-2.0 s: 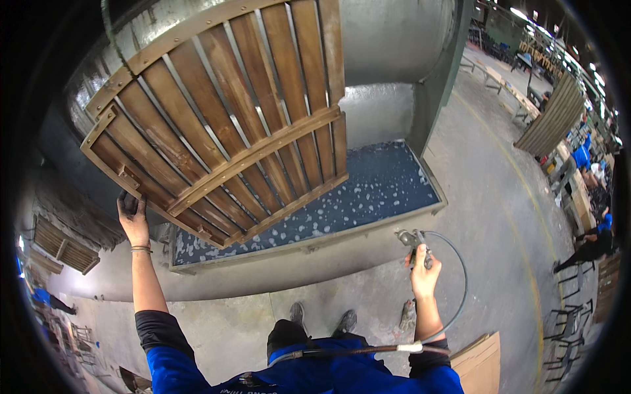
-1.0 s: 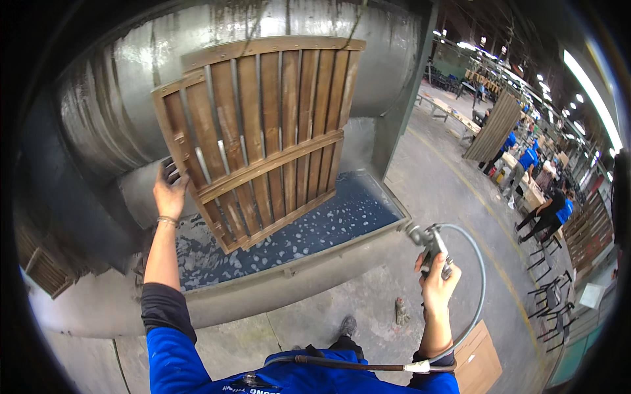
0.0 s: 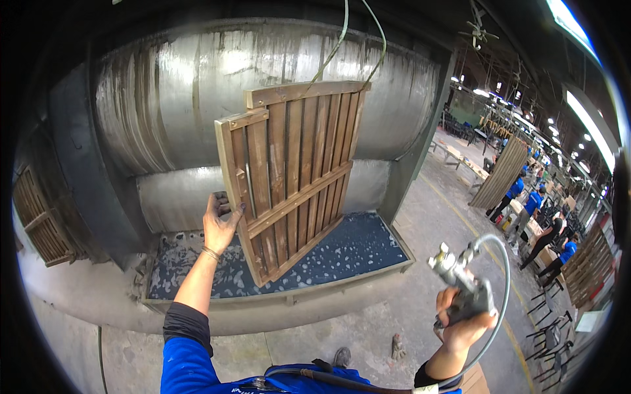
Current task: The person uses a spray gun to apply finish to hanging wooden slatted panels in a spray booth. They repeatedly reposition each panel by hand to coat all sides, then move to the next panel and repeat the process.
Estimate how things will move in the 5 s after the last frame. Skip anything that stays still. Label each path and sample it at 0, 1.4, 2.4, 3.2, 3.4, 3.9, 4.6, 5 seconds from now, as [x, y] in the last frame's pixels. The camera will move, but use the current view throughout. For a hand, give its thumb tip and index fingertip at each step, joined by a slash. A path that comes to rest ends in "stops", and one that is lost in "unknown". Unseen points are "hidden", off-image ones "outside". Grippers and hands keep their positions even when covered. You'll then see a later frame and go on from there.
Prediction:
metal spray gun with hose: [461, 283] [436, 283] [405, 269] [433, 224] [385, 259] [406, 241] [336, 292] [339, 265]
brown slatted wooden panel: [294, 177] [299, 164] [283, 170] [270, 164] stops
left hand: [240, 207]/[229, 199] [358, 191]/[354, 184] [187, 182]/[162, 189] [191, 203]/[172, 200] [210, 291]/[190, 279] [223, 376]/[215, 379] [226, 382]/[224, 385] [228, 393]/outside
right hand: [497, 314]/[462, 270] [451, 291]/[429, 297] [409, 270]/[403, 285] [453, 246]/[430, 230] [388, 264]/[383, 274] [428, 261]/[404, 247] [336, 294]/[338, 308] [340, 284]/[346, 274]

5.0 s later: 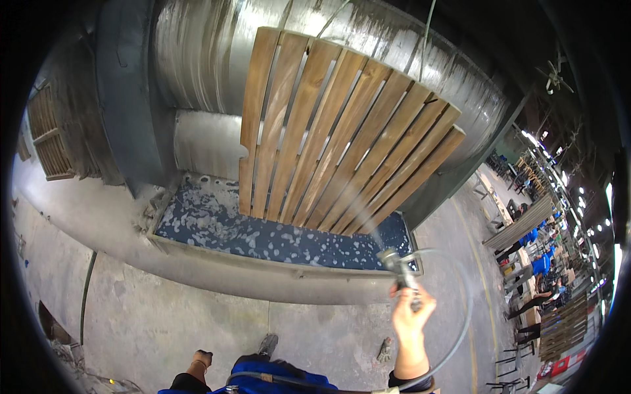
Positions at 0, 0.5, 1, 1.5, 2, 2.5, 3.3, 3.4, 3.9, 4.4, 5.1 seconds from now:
metal spray gun with hose: [400, 269] [363, 256] [353, 229] [251, 214] [210, 183] [219, 193] [160, 106] [170, 150] [166, 154] [163, 157] [95, 81]
left hand: [212, 354]/[210, 356] [217, 360]/[216, 362] [200, 374]/[198, 377] [165, 320]/[166, 323] [153, 333]/[154, 338] [163, 304]/[164, 306] [160, 254]/[161, 258] [160, 248]/[161, 250] [119, 280]/[116, 283] [147, 251]/[151, 249] [140, 261]/[140, 264]
right hand: [400, 288]/[400, 278] [353, 270]/[372, 253] [331, 258]/[363, 225] [227, 226]/[272, 207] [188, 202]/[224, 178] [203, 204]/[234, 190] [129, 139]/[172, 112] [151, 165]/[181, 150] [152, 164]/[175, 154] [150, 162]/[174, 155] unknown

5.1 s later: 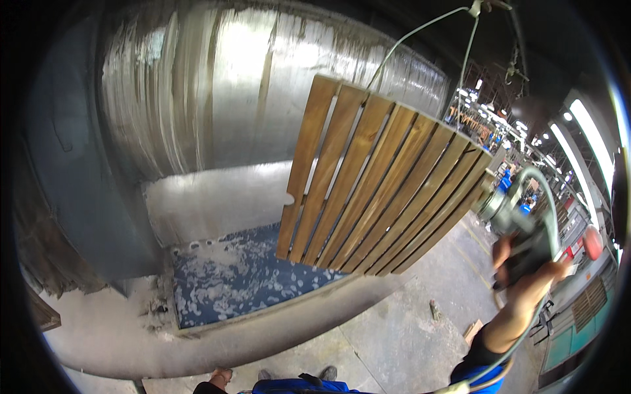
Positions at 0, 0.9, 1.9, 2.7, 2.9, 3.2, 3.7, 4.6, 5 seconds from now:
metal spray gun with hose: [515, 229] [562, 85] [416, 365] [496, 336] [523, 340] [533, 341] [565, 313] outside outside
brown slatted wooden panel: [377, 182] [377, 182] [354, 190] [384, 192] [406, 206] [414, 211] [410, 203] [457, 270] [457, 270]
left hand: [229, 371]/[229, 373] [267, 341]/[262, 344] [247, 212]/[253, 216] [325, 304]/[312, 283] [355, 311]/[341, 298] [355, 302]/[340, 288] [346, 297]/[328, 287] outside [371, 376]/[366, 374]
right hand: [571, 273]/[518, 224] [561, 50]/[562, 85] [436, 367]/[412, 373] [515, 347]/[489, 345] [538, 354]/[515, 337] [543, 365]/[529, 334] unknown

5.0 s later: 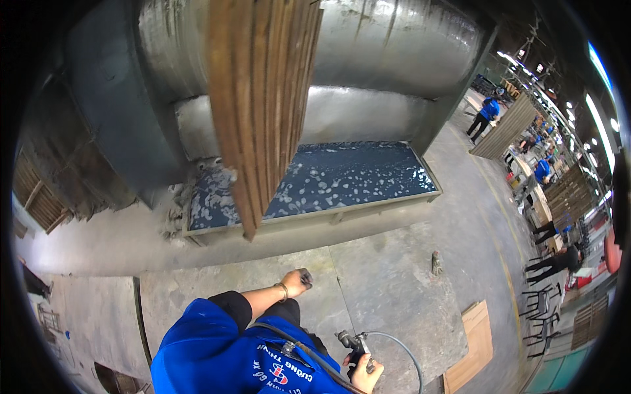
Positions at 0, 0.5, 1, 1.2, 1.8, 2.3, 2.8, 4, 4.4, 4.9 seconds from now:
metal spray gun with hose: [355, 348] [355, 348] [424, 313] [433, 310] [480, 309] [498, 316] [493, 316] [492, 230] [496, 212] [494, 197]
left hand: [312, 285]/[309, 282] [330, 284]/[321, 287] [400, 271]/[393, 268] [409, 267]/[403, 269] [451, 261]/[452, 265] [460, 272]/[460, 275] [463, 284]/[456, 283] [452, 195]/[452, 200] [445, 198]/[445, 199] [452, 171]/[450, 171]
right hand: [364, 351]/[349, 361] [358, 350]/[346, 356] [427, 313]/[414, 321] [435, 311]/[424, 319] [484, 309]/[471, 316] [501, 317]/[494, 321] [496, 319]/[489, 324] [497, 232]/[491, 240] [499, 212]/[497, 222] [497, 196]/[492, 204]

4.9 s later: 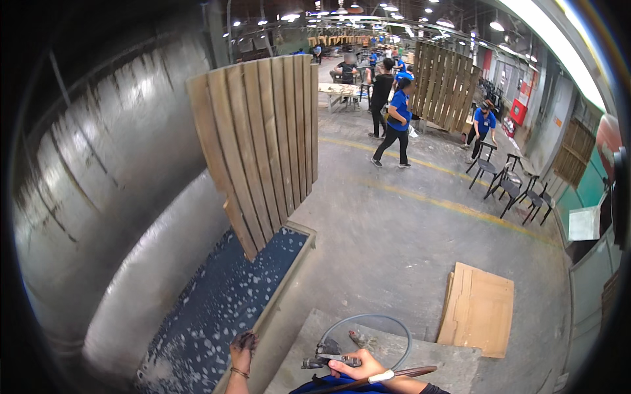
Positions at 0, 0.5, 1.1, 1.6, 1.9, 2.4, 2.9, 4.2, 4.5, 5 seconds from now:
metal spray gun with hose: [327, 361] [326, 315] [340, 312] [347, 336] [341, 374] outside outside hidden hidden hidden
brown slatted wooden panel: [261, 148] [261, 148] [254, 144] [260, 153] [248, 178] [222, 217] [201, 280] outside hidden hidden
left hand: [251, 337]/[251, 333] [224, 254]/[211, 243] [238, 238]/[231, 239] [276, 258]/[265, 246] [264, 294]/[252, 278] [251, 346]/[243, 335] [231, 384]/[222, 371] unknown
right hand: [328, 363]/[333, 370] [330, 315]/[331, 329] [343, 312]/[347, 325] [348, 337]/[348, 348] [341, 376]/[343, 385] outside outside unknown

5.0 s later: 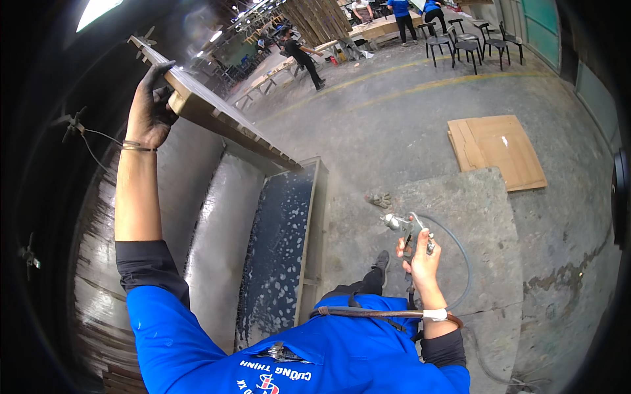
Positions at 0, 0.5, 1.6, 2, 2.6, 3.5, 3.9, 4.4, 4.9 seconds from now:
metal spray gun with hose: [408, 230] [400, 228] [245, 126] [218, 89] [291, 85] [278, 116] [249, 118] [208, 119] [190, 124]
brown slatted wooden panel: [207, 108] [221, 132] [235, 127] [237, 127] [231, 119] [213, 139] [206, 148] stops
left hand: [164, 64]/[178, 71] [244, 157]/[254, 164] [258, 168]/[269, 178] [267, 163]/[275, 169] [276, 141]/[284, 144] [230, 180]/[220, 191] [211, 195]/[198, 205] [219, 191]/[214, 197] [222, 189]/[213, 198]
right hand: [425, 228]/[409, 223] [409, 239]/[407, 219] [239, 130]/[254, 121] [213, 89]/[227, 79] [290, 82]/[294, 85] [277, 109]/[279, 116] [248, 113]/[251, 117] [206, 112]/[211, 116] [186, 122]/[190, 125]

